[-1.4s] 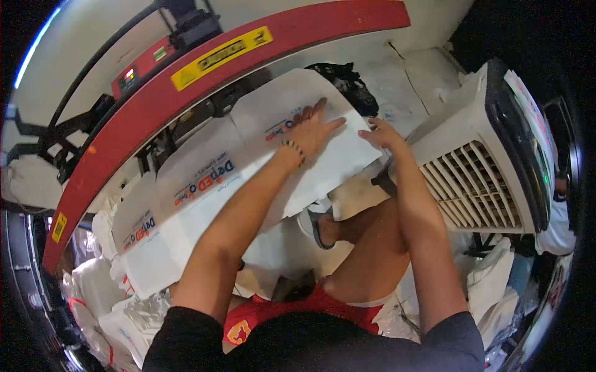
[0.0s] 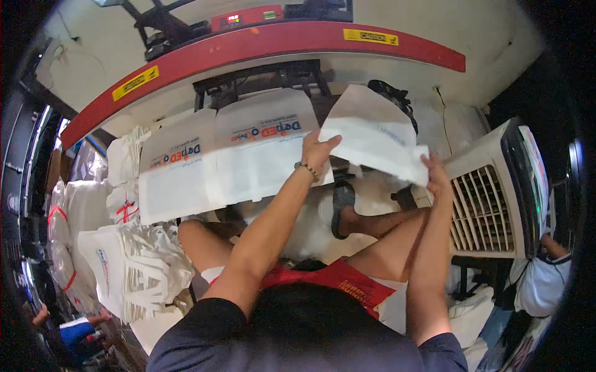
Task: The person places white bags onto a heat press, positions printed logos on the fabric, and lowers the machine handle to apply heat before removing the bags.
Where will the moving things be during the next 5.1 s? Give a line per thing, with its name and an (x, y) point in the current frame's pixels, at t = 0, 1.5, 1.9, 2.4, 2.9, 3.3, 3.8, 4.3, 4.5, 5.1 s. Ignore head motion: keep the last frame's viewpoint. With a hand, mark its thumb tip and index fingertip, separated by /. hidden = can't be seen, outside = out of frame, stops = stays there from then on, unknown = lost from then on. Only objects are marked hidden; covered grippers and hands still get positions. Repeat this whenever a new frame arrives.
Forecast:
white tote bag with printed logo: (372, 130) (189, 168) (182, 167) (84, 243) (110, 265) stops
plain white tote bag: hidden hidden (156, 339) (156, 339) (156, 339) (156, 339) (155, 339) (148, 348) (141, 348) (125, 366)
left hand: (335, 135)/(332, 132) (154, 199)/(148, 198) (143, 204)/(138, 199) (93, 302)/(91, 302) (157, 342)/(161, 356) (193, 355)/(193, 361) (189, 352)/(185, 353) (163, 360)/(161, 366) (153, 361)/(151, 366) (118, 368)/(114, 370)
right hand: (419, 153)/(420, 148) (224, 182)/(233, 178) (219, 183)/(229, 171) (97, 218)/(95, 204) (115, 222)/(113, 212) (189, 210)/(190, 207) (238, 198)/(242, 195) (224, 206)/(224, 203) (220, 211)/(220, 208) (230, 212)/(230, 210)

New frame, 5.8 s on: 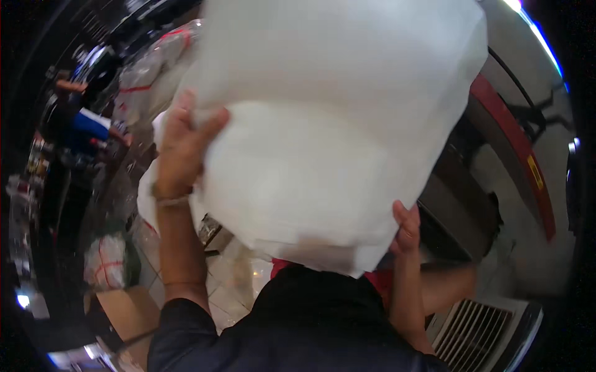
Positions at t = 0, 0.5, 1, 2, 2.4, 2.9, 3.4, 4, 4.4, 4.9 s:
plain white tote bag: (321, 130) (351, 156) (342, 117) (341, 109) (345, 113) (353, 171) (344, 122) (337, 113) (340, 111) (349, 102)
plain white tote bag: hidden (405, 211) (410, 216) (411, 212) (410, 212) (441, 232) (446, 240) (443, 240) (442, 236) (440, 230)
left hand: (232, 112)/(223, 91) (310, 134)/(304, 129) (300, 94)/(293, 88) (275, 94)/(267, 89) (294, 118)/(278, 105) (304, 159)/(300, 151) (308, 85)/(306, 87) (294, 91)/(289, 89) (299, 91)/(293, 87) (382, 165)/(374, 160)
right hand: (397, 202)/(393, 181) (431, 229)/(433, 229) (450, 236)/(454, 239) (448, 231)/(449, 231) (447, 235)/(447, 232) (478, 245)/(479, 250) (477, 258)/(478, 257) (472, 260)/(475, 256) (473, 256)/(474, 249) (469, 258)/(470, 250)

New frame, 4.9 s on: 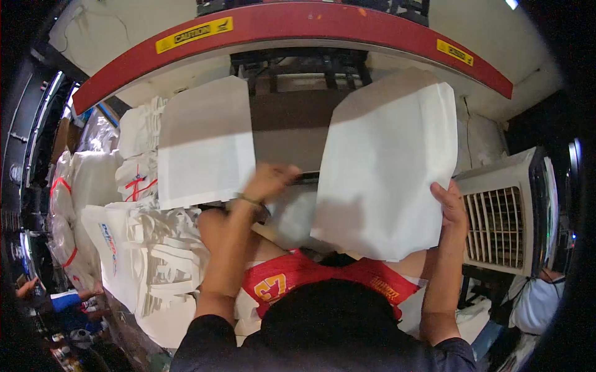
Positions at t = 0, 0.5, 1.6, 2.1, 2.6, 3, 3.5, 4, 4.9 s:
plain white tote bag: (386, 167) (401, 174) (321, 140) (316, 147) (311, 132) (304, 130) (315, 124) stops
left hand: (280, 166)/(272, 163) (358, 173)/(348, 167) (256, 122)/(254, 126) (242, 135)/(240, 140) (245, 113)/(241, 111) (250, 117)/(244, 112) (220, 192)/(231, 167) (227, 191)/(232, 164) (317, 230)/(319, 221)
right hand: (435, 187)/(429, 172) (450, 205)/(440, 188) (437, 122)/(443, 120) (336, 226)/(347, 222) (343, 187)/(354, 171) (350, 207)/(358, 198) (330, 185)/(316, 156) (327, 188)/(313, 163) (547, 208)/(551, 197)

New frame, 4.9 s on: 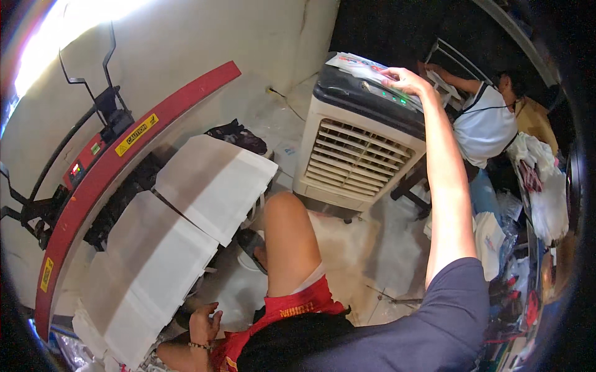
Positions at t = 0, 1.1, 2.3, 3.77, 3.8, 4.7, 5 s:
logo transfer sheet: hidden (365, 52) (284, 154) (207, 219) (205, 212) (207, 175) (206, 174)
logo transfer sheet: hidden hidden hidden (244, 237) (244, 240) (245, 251) (241, 238)
left hand: (220, 313)/(216, 306) (233, 308)/(228, 300) (183, 198)/(228, 195) (190, 213)/(189, 212) (190, 205)/(189, 204) (220, 180)/(207, 171) (210, 224)/(220, 232)
right hand: (385, 85)/(381, 73) (383, 72)/(383, 66) (305, 187)/(305, 181) (253, 239)/(255, 231) (252, 248)/(255, 241) (252, 263)/(256, 259) (248, 247)/(251, 241)

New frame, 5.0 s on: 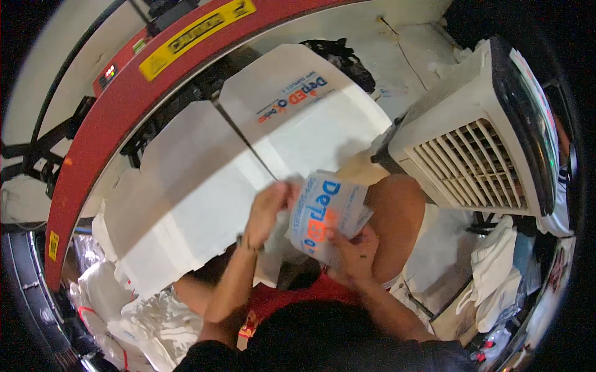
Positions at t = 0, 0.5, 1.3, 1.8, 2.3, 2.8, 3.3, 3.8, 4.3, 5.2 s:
logo transfer sheet: (324, 216) (270, 233) (201, 172) (195, 174) (195, 174) (195, 174) (195, 174) (195, 174) hidden hidden
logo transfer sheet: hidden (308, 214) (278, 243) (239, 231) (144, 236) (139, 232) (136, 245) (136, 245) hidden hidden
red heat press lid with black handle: (126, 98) (126, 98) (126, 98) (126, 98) (126, 98) (126, 98) (126, 98) (169, 123) (224, 173) (232, 168)
white air cooler with black top: (470, 149) (470, 149) (470, 149) (470, 149) (470, 149) (470, 149) (470, 149) (470, 149) (469, 131) (489, 157)
left hand: (285, 179)/(294, 187) (242, 213)/(244, 212) (213, 171)/(202, 160) (221, 228)/(220, 219) (143, 227)/(131, 219) (152, 221)/(137, 218) (160, 349)/(138, 335) (189, 305)/(182, 284) (231, 301)/(222, 293) (236, 302)/(217, 287)
right hand: (328, 228)/(332, 219) (283, 238)/(286, 229) (284, 240)/(291, 223) (249, 227)/(251, 213) (209, 200)/(203, 175) (211, 198)/(208, 172) (254, 298)/(248, 281) (476, 194)/(471, 192) (484, 199)/(492, 193) (543, 189)/(561, 190)

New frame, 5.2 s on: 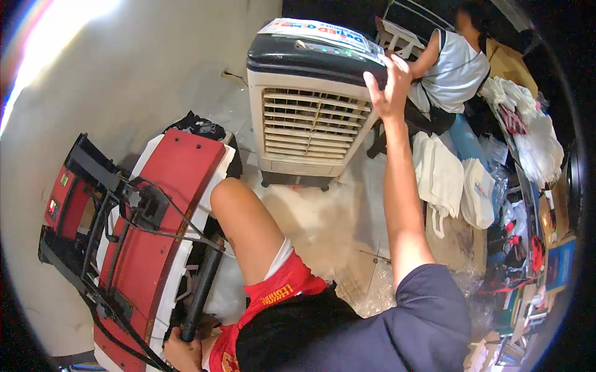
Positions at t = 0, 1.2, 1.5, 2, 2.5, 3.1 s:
left hand: (199, 336)/(179, 330) (112, 286)/(100, 279) (107, 300)/(94, 299) (108, 306)/(95, 299) (108, 305)/(96, 297) (99, 300)/(88, 303)
right hand: (366, 76)/(383, 57) (187, 312)/(188, 298) (188, 319)/(198, 304) stops

